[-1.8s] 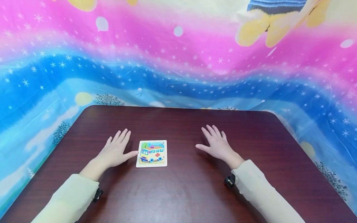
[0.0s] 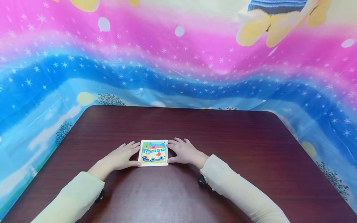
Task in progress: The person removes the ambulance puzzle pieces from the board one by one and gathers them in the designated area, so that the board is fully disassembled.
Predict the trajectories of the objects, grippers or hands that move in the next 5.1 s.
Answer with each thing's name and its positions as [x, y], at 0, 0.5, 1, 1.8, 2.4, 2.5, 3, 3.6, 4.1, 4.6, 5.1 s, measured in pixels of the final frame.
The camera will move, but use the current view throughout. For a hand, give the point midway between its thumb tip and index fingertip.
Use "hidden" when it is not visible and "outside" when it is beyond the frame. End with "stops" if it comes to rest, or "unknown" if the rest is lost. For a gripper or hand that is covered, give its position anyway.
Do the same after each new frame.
ambulance puzzle board: [153, 153] [155, 153] [166, 153] [183, 154] stops
green corner puzzle piece: [146, 145] [146, 145] [146, 145] [146, 145] [146, 145] [146, 145] [146, 145] [146, 145] [146, 145] [180, 147] [177, 146]
left hand: [142, 156] [144, 157] [154, 157] [172, 157] stops
right hand: [168, 154] [169, 154] [179, 155] [198, 155] [199, 156] [199, 155] [191, 149] [180, 148] [178, 149] [178, 148] [178, 146]

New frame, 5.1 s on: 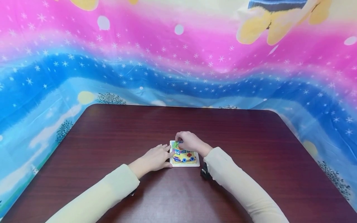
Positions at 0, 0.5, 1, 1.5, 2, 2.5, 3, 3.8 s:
green corner puzzle piece: [176, 145] [177, 144] [180, 142] [193, 140] [204, 144] [205, 145] stops
right hand: [178, 145] [178, 143] [183, 141] [197, 139] [208, 142] [209, 143] [210, 144] [198, 141]

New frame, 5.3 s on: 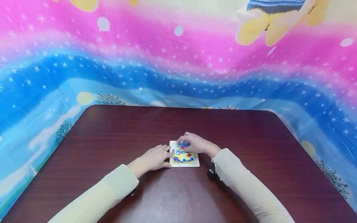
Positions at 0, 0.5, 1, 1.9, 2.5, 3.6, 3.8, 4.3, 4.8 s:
blue puzzle piece with pink siren: [183, 145] [183, 145] [183, 144] [208, 140] [216, 144] [216, 145] hidden hidden hidden
right hand: [181, 149] [182, 148] [184, 145] [210, 142] [217, 145] [216, 144] [210, 141] [194, 144] [189, 149]

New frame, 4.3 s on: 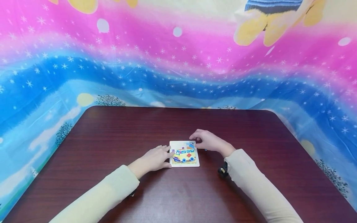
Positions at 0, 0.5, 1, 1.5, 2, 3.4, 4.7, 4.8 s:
blue and orange corner puzzle piece: [190, 146] [191, 146] [192, 146] [192, 146] [192, 145] [196, 141] [226, 145] [227, 145]
right hand: [194, 144] [189, 150] [190, 151] [190, 150] [190, 150] [198, 142] [229, 145] [229, 145]

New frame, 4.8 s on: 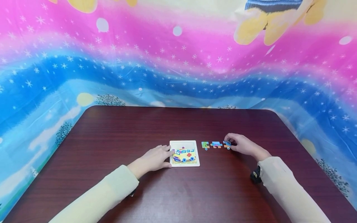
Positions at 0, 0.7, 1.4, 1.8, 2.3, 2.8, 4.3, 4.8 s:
right hand: [229, 145] [230, 145] [208, 138] [191, 143] [181, 152] [179, 154] [180, 152] [181, 151]

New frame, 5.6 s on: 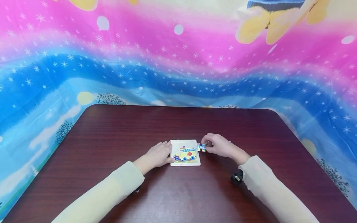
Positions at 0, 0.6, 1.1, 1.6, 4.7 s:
puzzle piece with ambulance eyes: [201, 147] [209, 154] [208, 155] stops
right hand: [206, 147] [214, 153] [213, 155] [213, 155] [187, 150]

